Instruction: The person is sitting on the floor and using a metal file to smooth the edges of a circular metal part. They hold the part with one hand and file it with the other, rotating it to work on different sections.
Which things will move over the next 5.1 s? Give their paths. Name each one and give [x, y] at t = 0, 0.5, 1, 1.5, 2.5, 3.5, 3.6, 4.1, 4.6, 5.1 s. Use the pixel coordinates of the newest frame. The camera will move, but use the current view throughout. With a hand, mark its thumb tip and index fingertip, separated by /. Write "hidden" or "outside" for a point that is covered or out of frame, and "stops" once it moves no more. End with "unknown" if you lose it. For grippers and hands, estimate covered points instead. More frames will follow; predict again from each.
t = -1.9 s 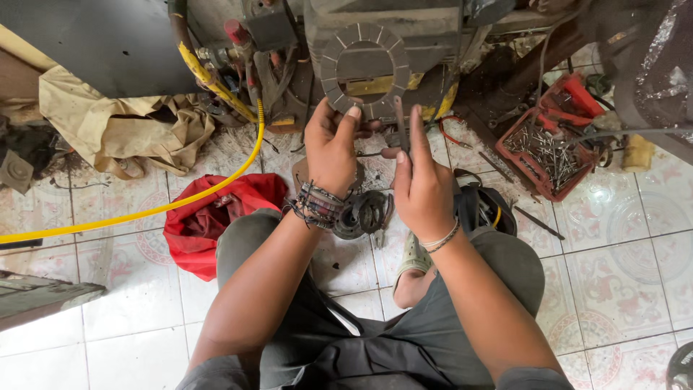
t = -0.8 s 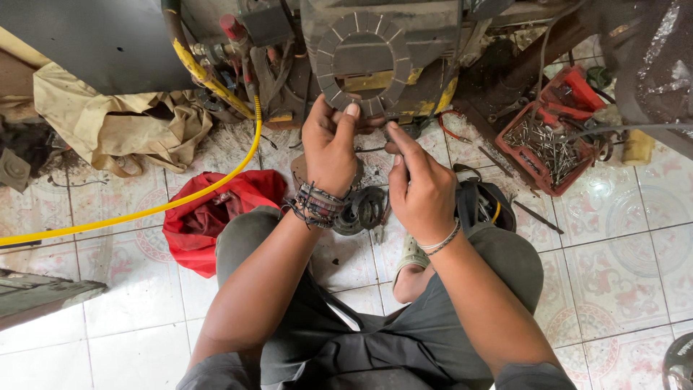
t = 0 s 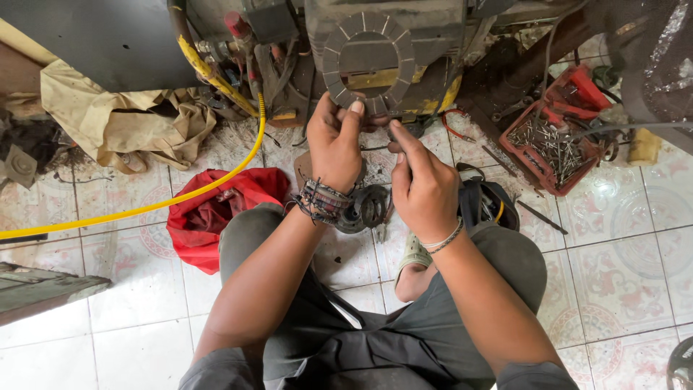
thin flat metal file blade: [394, 130] [390, 119] stops

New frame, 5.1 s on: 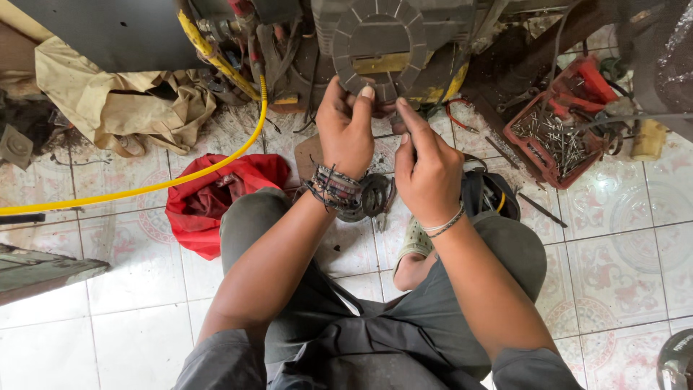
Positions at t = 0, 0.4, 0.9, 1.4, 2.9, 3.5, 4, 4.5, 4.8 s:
slotted metal ring disc: [379, 48] [375, 47] [362, 40] [373, 49] [374, 53] [373, 52] [370, 52] [374, 53] [369, 53]
thin flat metal file blade: [397, 100] [396, 102] [448, 113] [432, 117] [399, 106] stops
left hand: [362, 90]/[369, 84] [359, 88]/[366, 80] [352, 79]/[350, 86] [362, 86]/[365, 81] [365, 88]/[366, 88] [366, 91]/[367, 88] [363, 87]/[361, 87] [365, 90]/[365, 90] [361, 87]/[359, 87]
right hand: [411, 132]/[397, 99] [413, 135]/[397, 103] [448, 121]/[458, 88] [433, 124]/[437, 94] [412, 138]/[401, 106] [411, 138]/[400, 105] [408, 139]/[398, 107] [410, 136]/[399, 105] [409, 142]/[397, 107]

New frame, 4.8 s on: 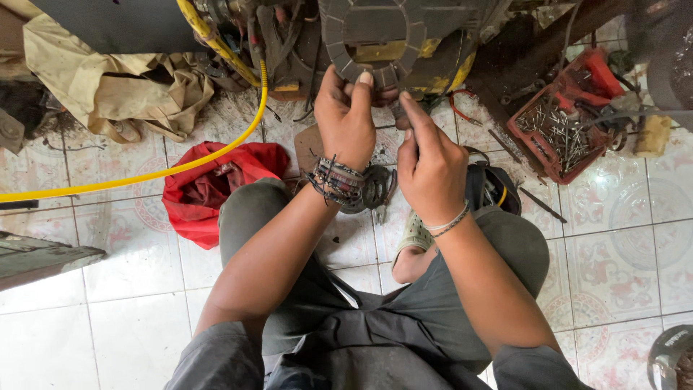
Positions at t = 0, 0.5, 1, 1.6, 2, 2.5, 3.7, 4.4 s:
slotted metal ring disc: [376, 38] [380, 38] [382, 38] [379, 35] [383, 39] [382, 37] [392, 42] [394, 42]
thin flat metal file blade: [402, 94] [403, 91] [402, 89] [402, 91] [403, 87] [454, 103] [437, 107] [430, 107]
left hand: [367, 74]/[365, 74] [370, 75]/[369, 73] [369, 77]/[370, 74] [368, 77]/[369, 75] [372, 79]/[374, 79] [369, 74]/[370, 75] [377, 79]/[382, 75] [381, 81]/[383, 81]
right hand: [415, 134]/[405, 97] [415, 128]/[406, 95] [414, 128]/[405, 93] [416, 131]/[405, 96] [413, 125]/[405, 91] [454, 112]/[465, 79] [438, 117]/[441, 82] [433, 120]/[429, 86]

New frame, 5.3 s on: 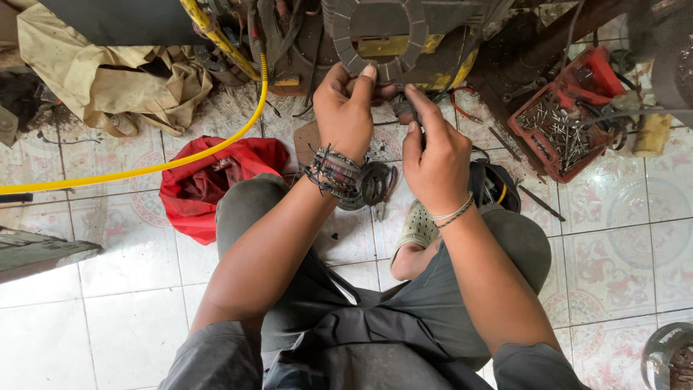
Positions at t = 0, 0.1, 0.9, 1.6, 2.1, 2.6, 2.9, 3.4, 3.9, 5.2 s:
thin flat metal file blade: [417, 119] [414, 116] [406, 95] [409, 82] [403, 87] [401, 91] [402, 90] [401, 84] stops

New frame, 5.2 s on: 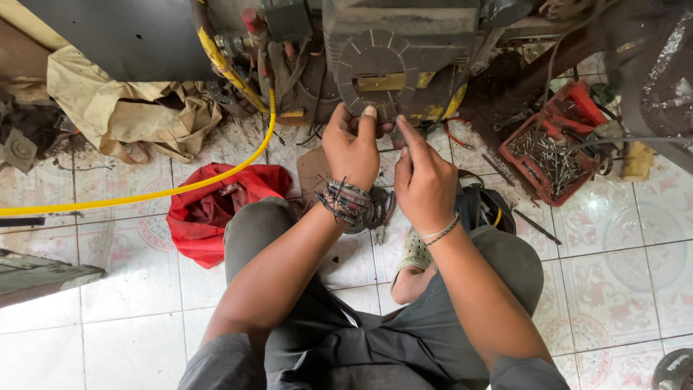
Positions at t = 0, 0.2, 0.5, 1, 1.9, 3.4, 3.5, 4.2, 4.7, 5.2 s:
slotted metal ring disc: [378, 76] [380, 75] [374, 72] [383, 78] [379, 73] [412, 84] [413, 79] [379, 70] [372, 68] [379, 74]
thin flat metal file blade: [396, 115] [397, 111] [394, 115] [398, 110] [395, 112] [432, 127] [426, 124] [408, 141] [402, 136] [397, 115]
left hand: [367, 108]/[375, 109] [371, 110]/[378, 109] [365, 106]/[371, 104] [371, 111]/[376, 107] [368, 106]/[372, 103] [381, 109]/[385, 109] [376, 107]/[383, 107] [368, 103]/[374, 102] [362, 103]/[369, 102] [368, 104]/[373, 104]
right hand: [409, 147]/[395, 116] [409, 145]/[398, 114] [407, 147]/[395, 116] [411, 143]/[400, 111] [408, 143]/[395, 112] [438, 141]/[433, 110] [430, 140]/[421, 111] [412, 150]/[401, 120] [407, 152]/[397, 121] [410, 145]/[398, 113]

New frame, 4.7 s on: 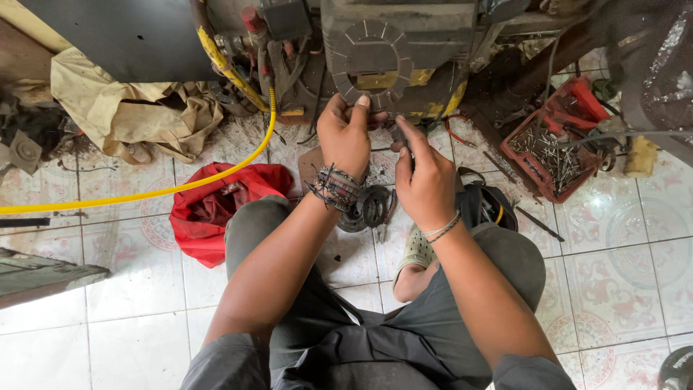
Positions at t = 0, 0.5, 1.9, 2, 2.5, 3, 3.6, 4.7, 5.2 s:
slotted metal ring disc: [371, 65] [379, 71] [367, 67] [368, 66] [380, 75] [372, 72] [376, 74] [366, 66] [357, 61]
thin flat metal file blade: [402, 132] [396, 112] [390, 113] [391, 114] [396, 107] [394, 112] [394, 110] [390, 117] [388, 120]

